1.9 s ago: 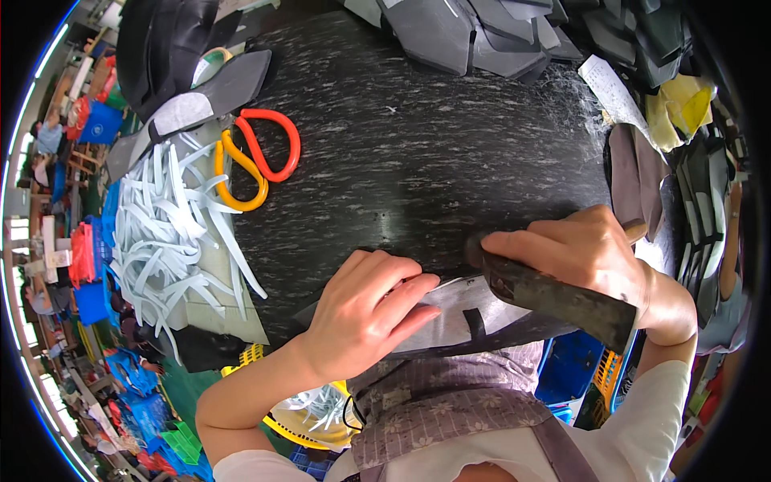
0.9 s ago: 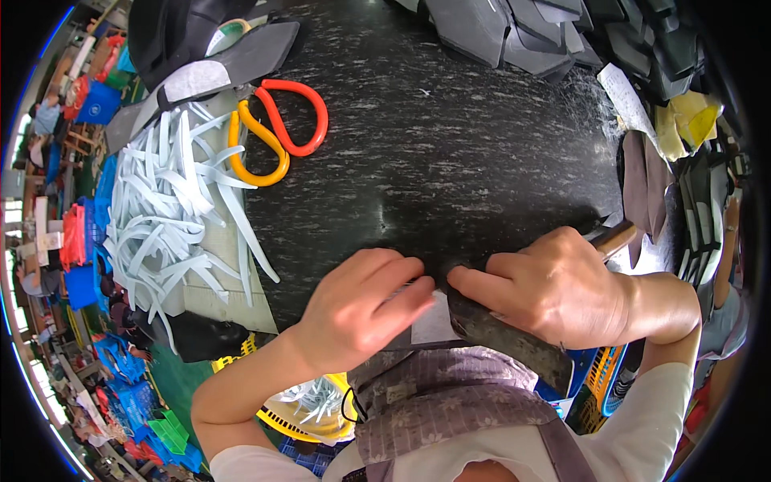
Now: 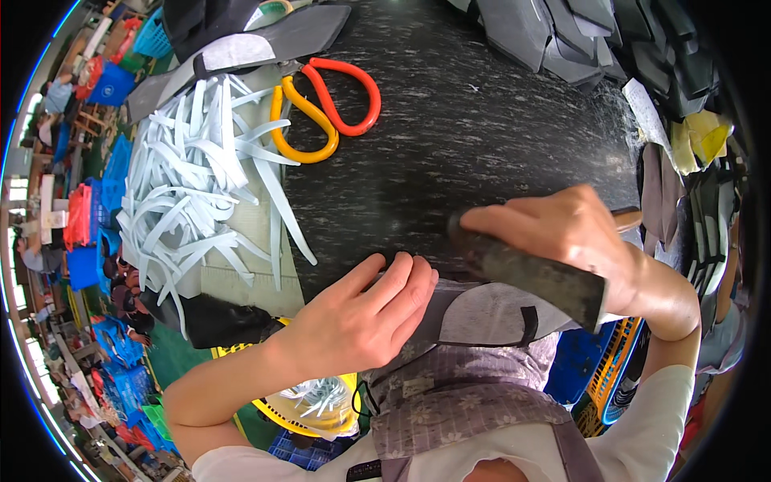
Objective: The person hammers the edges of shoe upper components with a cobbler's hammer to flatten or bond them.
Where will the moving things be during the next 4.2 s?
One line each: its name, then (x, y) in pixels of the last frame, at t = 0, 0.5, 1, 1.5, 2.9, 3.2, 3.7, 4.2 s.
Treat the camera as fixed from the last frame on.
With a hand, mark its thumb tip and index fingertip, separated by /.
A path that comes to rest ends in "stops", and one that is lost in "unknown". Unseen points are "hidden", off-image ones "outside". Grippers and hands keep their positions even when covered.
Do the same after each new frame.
cobbler's hammer with wooden handle: (535, 270) (520, 277) (492, 290) (436, 71) (555, 237) (528, 181) (500, 212) (632, 198)
grey shoe upper with white patch: (494, 313) (487, 319) (491, 318) (500, 304) (508, 327) stops
grey shoe upper with white patch: (235, 52) (235, 52) (235, 52) (235, 52) (512, 249) (516, 247) (515, 252) (549, 225)
left hand: (403, 305)/(424, 281) (387, 292)/(395, 269) (375, 304)/(388, 280) (389, 296)/(398, 275) (427, 225)/(425, 203) (416, 231)/(421, 204) (404, 247)/(417, 220) (454, 275)/(467, 244)
right hand: (498, 256)/(489, 229) (472, 290)/(460, 252) (462, 300)/(433, 254) (422, 60)/(429, 47) (538, 243)/(507, 199) (485, 216)/(471, 183) (493, 216)/(453, 189) (594, 183)/(599, 152)

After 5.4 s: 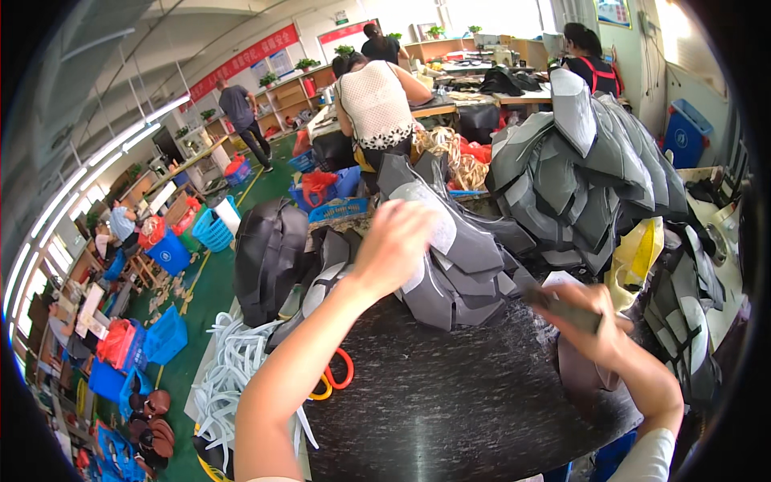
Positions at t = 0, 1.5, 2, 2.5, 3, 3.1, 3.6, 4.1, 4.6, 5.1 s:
cobbler's hammer with wooden handle: (569, 313) (413, 317) (511, 453) (517, 467) (503, 452) (508, 453) (499, 454) (477, 476) (526, 429) (503, 446)
grey shoe upper with white patch: (428, 217) (148, 431) outside outside outside outside outside outside (459, 470) (454, 476)
left hand: (428, 239)/(437, 215) (129, 401)/(119, 343) (435, 467)/(453, 436) (441, 457)/(454, 442) (440, 456)/(448, 443) (439, 455)/(444, 442) (422, 472)/(433, 460) (415, 476)/(425, 466) (444, 451)/(448, 441) (431, 466)/(433, 451)
right hand: (543, 314)/(543, 292) (384, 331)/(382, 303) (491, 466)/(482, 449) (494, 468)/(483, 446) (480, 457)/(472, 434) (482, 458)/(474, 433) (478, 457)/(462, 432) (461, 469)/(459, 457) (497, 437)/(488, 408) (482, 441)/(474, 429)

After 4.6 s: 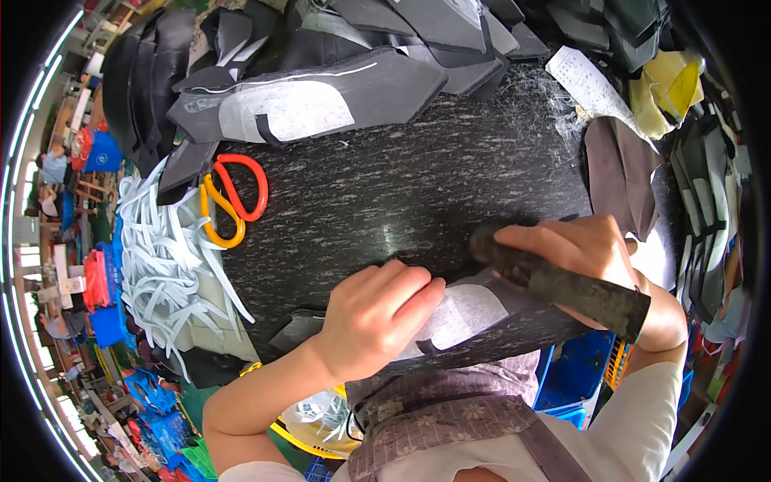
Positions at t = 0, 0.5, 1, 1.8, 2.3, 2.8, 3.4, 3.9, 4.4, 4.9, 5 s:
cobbler's hammer with wooden handle: (564, 283) (528, 309) (481, 327) (419, 348) (387, 340) (366, 345) (380, 221) (457, 90) (607, 282) (545, 368) (549, 368)
grey shoe upper with white patch: (452, 318) (443, 327) (423, 342) (406, 353) (407, 353) (412, 351) (454, 335) (192, 86) stops
grey shoe upper with white patch: (292, 108) (292, 108) (292, 108) (292, 108) (292, 108) (292, 108) (292, 108) (292, 108) (414, 347) (412, 365) (414, 366)
left hand: (432, 301)/(437, 286) (415, 325)/(417, 302) (386, 333)/(383, 314) (335, 346)/(339, 328) (327, 342)/(318, 323) (321, 348)/(314, 337) (434, 377)/(453, 338) (302, 112)/(288, 61) (410, 338)/(395, 315) (453, 323)/(466, 297) (458, 320)/(469, 300)
right hand: (518, 289)/(502, 235) (493, 293)/(481, 273) (453, 314)/(442, 298) (398, 337)/(397, 325) (370, 325)/(348, 309) (354, 339)/(320, 316) (344, 254)/(335, 245) (424, 98)/(436, 79) (576, 302)/(594, 260) (526, 361)/(506, 336) (527, 360)/(509, 333)

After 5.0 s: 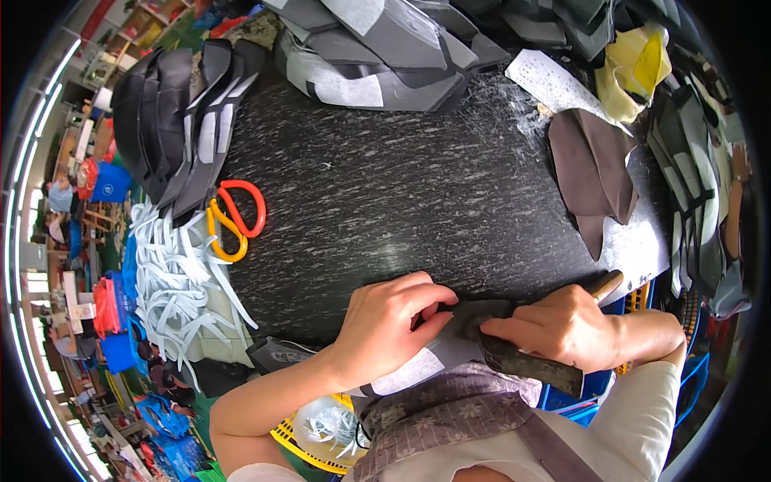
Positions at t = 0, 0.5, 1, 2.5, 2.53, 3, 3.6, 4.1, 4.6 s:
cobbler's hammer with wooden handle: (535, 357) (524, 327) (522, 339) (506, 311) (509, 308) (482, 334) (415, 350) (389, 352) (372, 345)
grey shoe upper with white patch: (404, 364) (397, 357) (373, 365) (427, 331) (428, 331) (409, 341) (386, 357) (377, 361) (371, 360)
left hand: (442, 318)/(450, 298) (433, 338)/(444, 316) (430, 350)/(444, 330) (419, 312)/(421, 293) (419, 314)/(418, 294) (393, 329)/(387, 299) (367, 347)/(363, 331) (332, 350)/(330, 339) (313, 342)/(303, 322)
right hand: (512, 352)/(490, 325) (497, 328)/(487, 289) (492, 329)/(472, 299) (486, 300)/(454, 276) (487, 300)/(454, 275) (457, 322)/(440, 301) (395, 332)/(394, 319) (370, 333)/(358, 323) (358, 333)/(335, 322)

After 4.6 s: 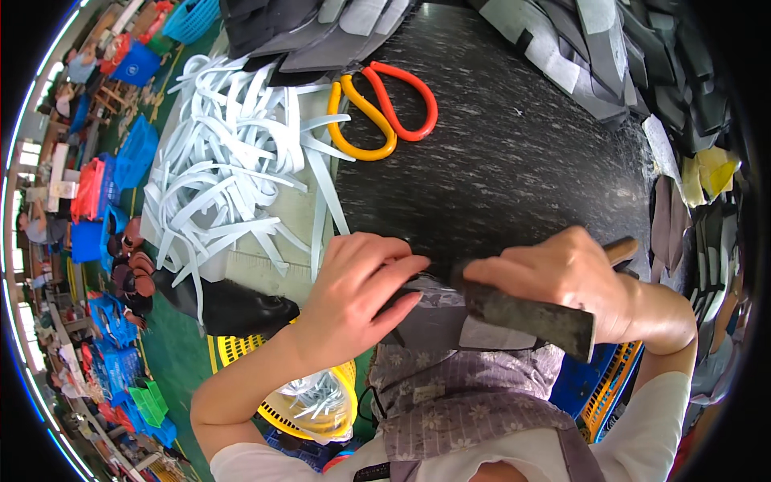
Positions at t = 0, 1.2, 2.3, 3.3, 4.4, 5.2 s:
cobbler's hammer with wooden handle: (530, 313) (689, 173) (616, 45) (627, 324) (631, 309) (664, 274)
grey shoe upper with white patch: (500, 330) (551, 205) (337, 2) stops
grey shoe upper with white patch: hidden hidden outside (518, 299) (526, 305) (570, 294)
left hand: (412, 296)/(421, 269) (514, 266)/(550, 174) outside (557, 270)/(573, 255) (541, 288)/(558, 271) (571, 275)/(584, 261)
right hand: (507, 298)/(491, 279) (660, 158)/(662, 125) (590, 54)/(607, 49) (610, 317)/(608, 281) (610, 302)/(608, 264) (627, 262)/(633, 236)

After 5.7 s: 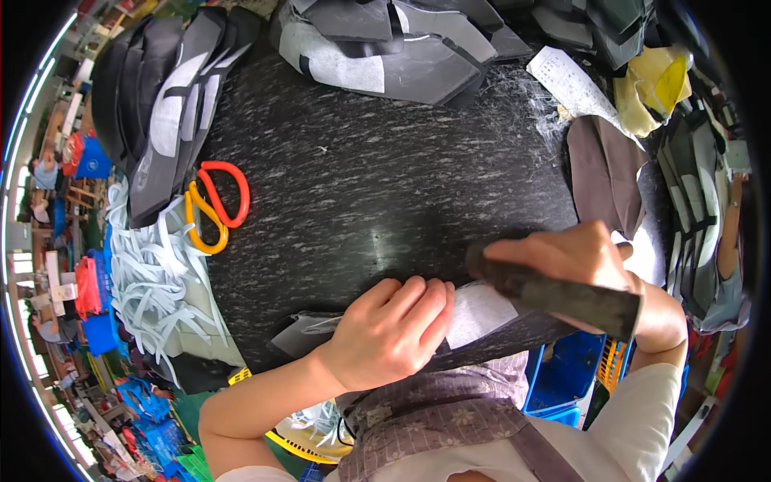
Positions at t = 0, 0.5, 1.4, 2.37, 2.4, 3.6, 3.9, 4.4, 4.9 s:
cobbler's hammer with wooden handle: (557, 293) (501, 334) (454, 320) (397, 317) (397, 319) (353, 336) (378, 234) (573, 18) outside
grey shoe upper with white patch: (464, 316) (424, 340) (394, 350) (376, 358) (376, 358) (350, 369) (427, 350) (147, 107) (147, 107)
left hand: (429, 319)/(447, 290) (412, 325)/(417, 305) (377, 333)/(377, 320) (331, 339)/(332, 323) (331, 339)/(331, 323) (299, 344)/(292, 331) (429, 366)/(436, 306) (253, 52)/(242, 3) (321, 25)/outside
right hand: (509, 298)/(493, 252) (473, 319)/(447, 285) (442, 317)/(409, 299) (383, 323)/(348, 299) (381, 317)/(345, 292) (328, 338)/(305, 317) (349, 253)/(302, 219) (535, 0)/outside outside

